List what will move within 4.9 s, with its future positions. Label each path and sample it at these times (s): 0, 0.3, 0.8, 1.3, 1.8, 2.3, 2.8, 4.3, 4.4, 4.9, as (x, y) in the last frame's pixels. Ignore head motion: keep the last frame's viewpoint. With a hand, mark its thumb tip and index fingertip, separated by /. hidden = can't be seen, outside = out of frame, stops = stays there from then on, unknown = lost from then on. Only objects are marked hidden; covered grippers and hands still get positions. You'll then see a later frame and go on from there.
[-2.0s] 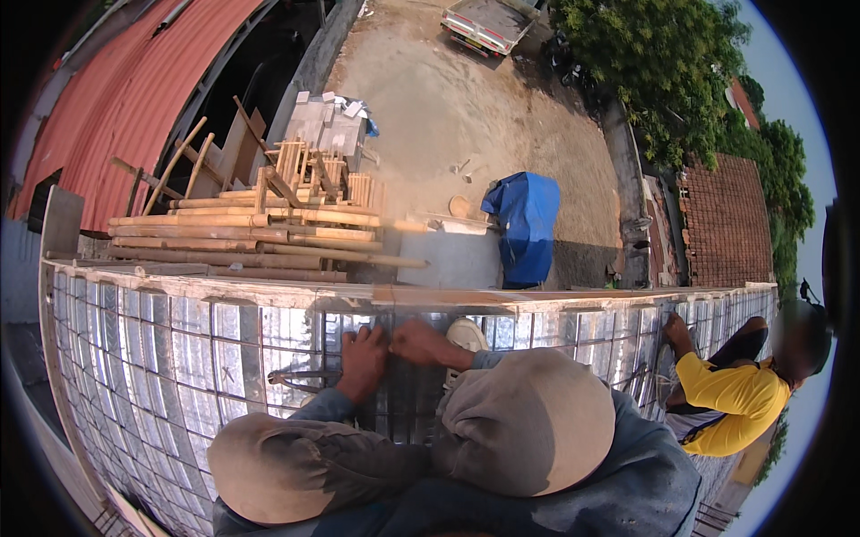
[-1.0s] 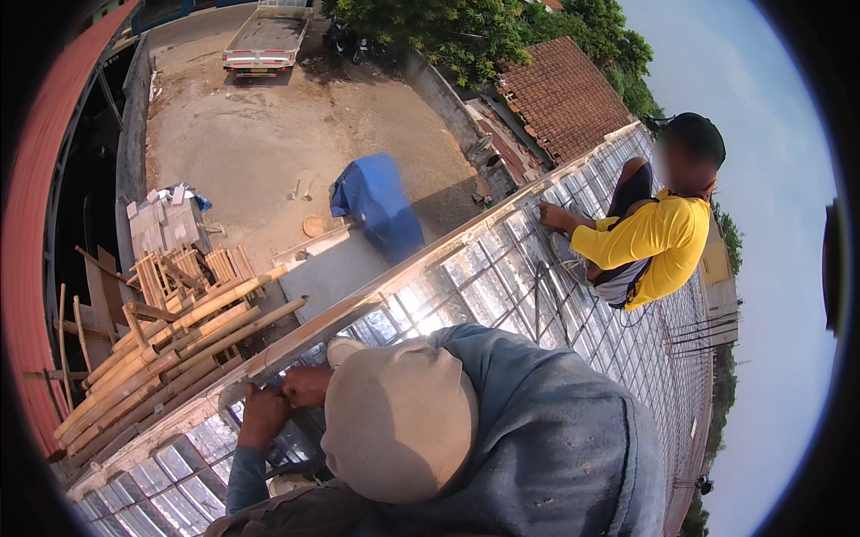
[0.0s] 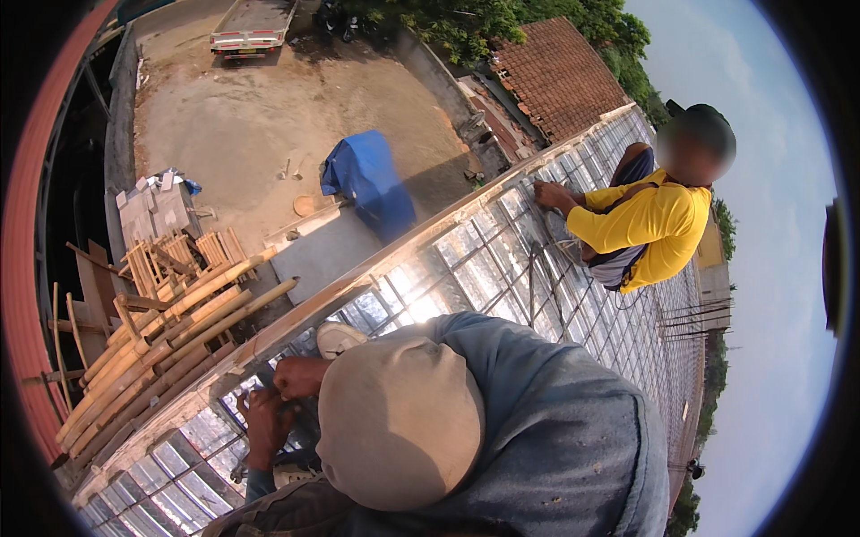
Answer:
thin metal tie wire: (273, 388) (278, 392) (288, 400) (298, 391) (296, 391) (296, 390) (281, 371) (293, 379) (291, 379) (264, 370)
left hand: (291, 409)/(286, 399) (293, 414)/(295, 416) (296, 408)/(303, 413) (309, 412)/(308, 405) (317, 411)/(309, 401) (312, 398)/(309, 386) (308, 391)/(321, 392) (312, 406)/(314, 411) stops
right hand: (289, 398)/(291, 392) (290, 401)/(294, 393) (294, 394)/(298, 393) (295, 376)/(294, 376) (285, 377)/(288, 375) (291, 386)/(294, 381) (269, 365)/(270, 364) (283, 374)/(299, 371) (282, 374)/(299, 373) (265, 369)/(266, 358)

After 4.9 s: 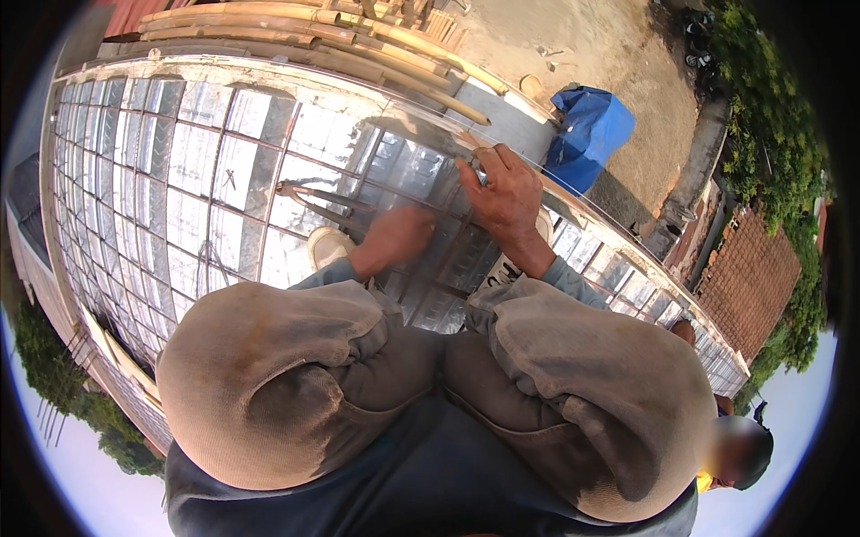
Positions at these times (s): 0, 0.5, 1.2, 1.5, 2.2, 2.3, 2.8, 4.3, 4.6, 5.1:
thin metal tie wire: (460, 166) (461, 138) (459, 137) (461, 136) (458, 147) stops
left hand: (429, 226)/(422, 228) (427, 221)/(419, 227) (433, 217)/(425, 219) (432, 220)/(423, 215) (434, 202)/(437, 200) (432, 200)/(435, 199) (435, 196)/(435, 182) (440, 196)/(443, 191) (437, 198)/(442, 184) (434, 193)/(434, 182)
right hand: (462, 167)/(474, 162) (460, 141)/(463, 126) stops

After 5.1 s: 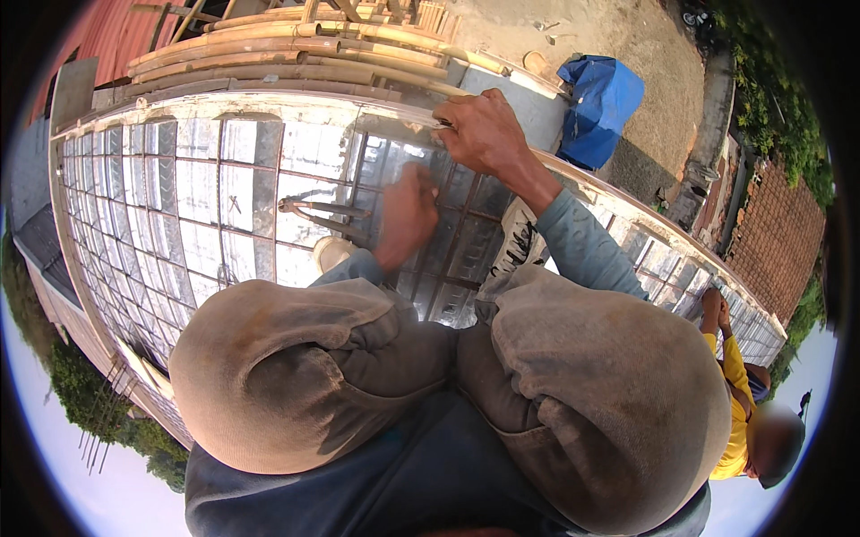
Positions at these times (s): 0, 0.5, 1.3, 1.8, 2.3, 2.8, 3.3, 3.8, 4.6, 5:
thin metal tie wire: (443, 145) (449, 166) (441, 182) (441, 189) (434, 182) (438, 183) (438, 182) (433, 188) (437, 189) (436, 180)
left hand: (430, 188)/(427, 177) (429, 188)/(426, 169) (430, 188)/(425, 170) (430, 190)/(428, 171) (429, 192)/(429, 179) (430, 190)/(430, 186) (432, 189)/(428, 188) (424, 210)/(427, 196) (431, 198)/(432, 197) (432, 194)/(433, 191)
right hand: (441, 134)/(443, 123) (458, 172)/(460, 152) (445, 197)/(436, 176) (454, 197)/(458, 192) (443, 194)/(453, 197) (441, 197)/(447, 194) (447, 203)/(447, 199) (445, 200)/(453, 198) (446, 197)/(445, 197) (439, 178)/(444, 185)

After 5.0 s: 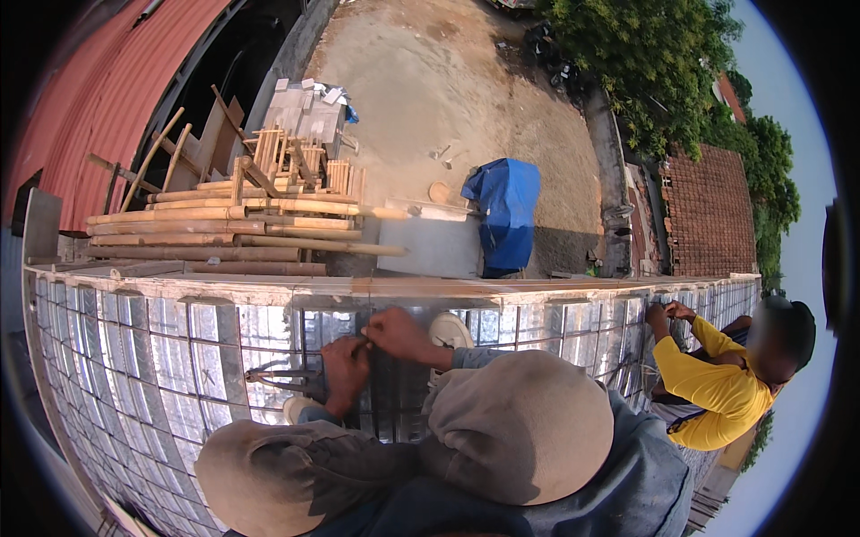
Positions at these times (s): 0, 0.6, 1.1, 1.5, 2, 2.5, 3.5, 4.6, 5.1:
right hand: (366, 332)/(373, 336) (368, 330)/(376, 332) (370, 331)/(379, 334) (369, 330)/(378, 334) (369, 332)/(375, 333) (369, 337)/(373, 334) (377, 341)/(375, 345) (374, 352)/(374, 345) (364, 345)/(365, 344)

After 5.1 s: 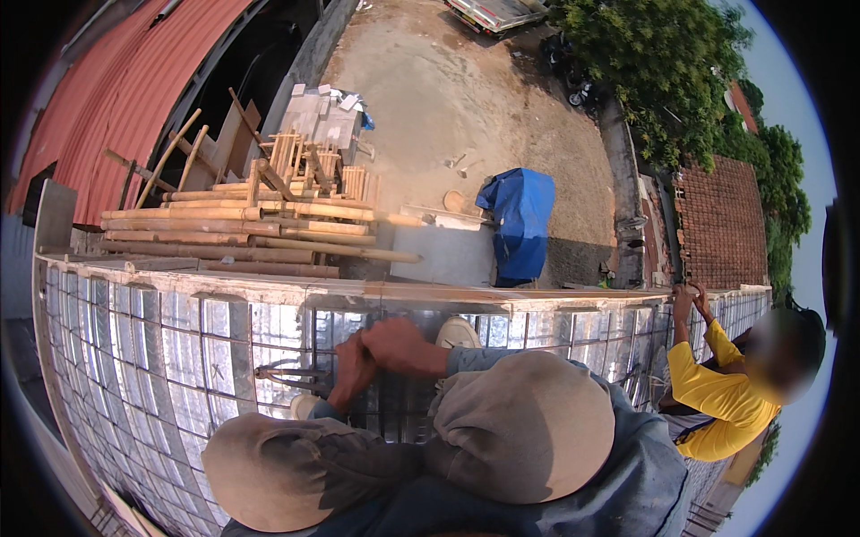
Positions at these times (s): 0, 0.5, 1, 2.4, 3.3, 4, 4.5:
thin metal tie wire: (365, 336) (381, 339) stops
right hand: (374, 346)/(376, 345) (387, 347)/(390, 344) (385, 346)/(387, 347) (393, 346)/(385, 338) (392, 338)/(388, 336) stops

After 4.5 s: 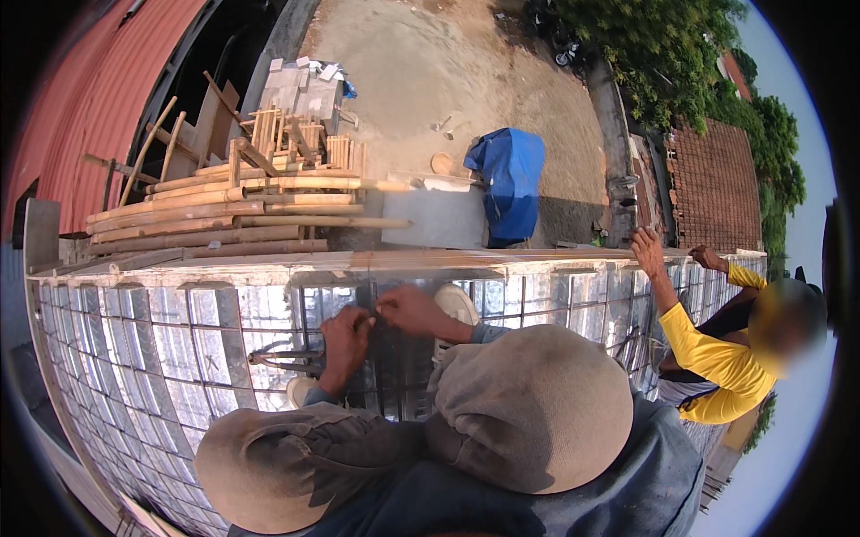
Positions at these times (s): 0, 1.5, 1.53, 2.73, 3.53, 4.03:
thin metal tie wire: (374, 310) (392, 281) (391, 280) hidden hidden hidden
left hand: (372, 321)/(365, 320) (361, 318)/(359, 313) (356, 317)/(353, 312) (225, 401)/(226, 428) (229, 408)/(232, 428) (231, 408)/(226, 429)
right hand: (381, 310)/(378, 309) (395, 280)/(397, 280) (395, 279)/(398, 280) (386, 313)/(390, 309) (469, 381)/(475, 397) (494, 368)/(489, 364)

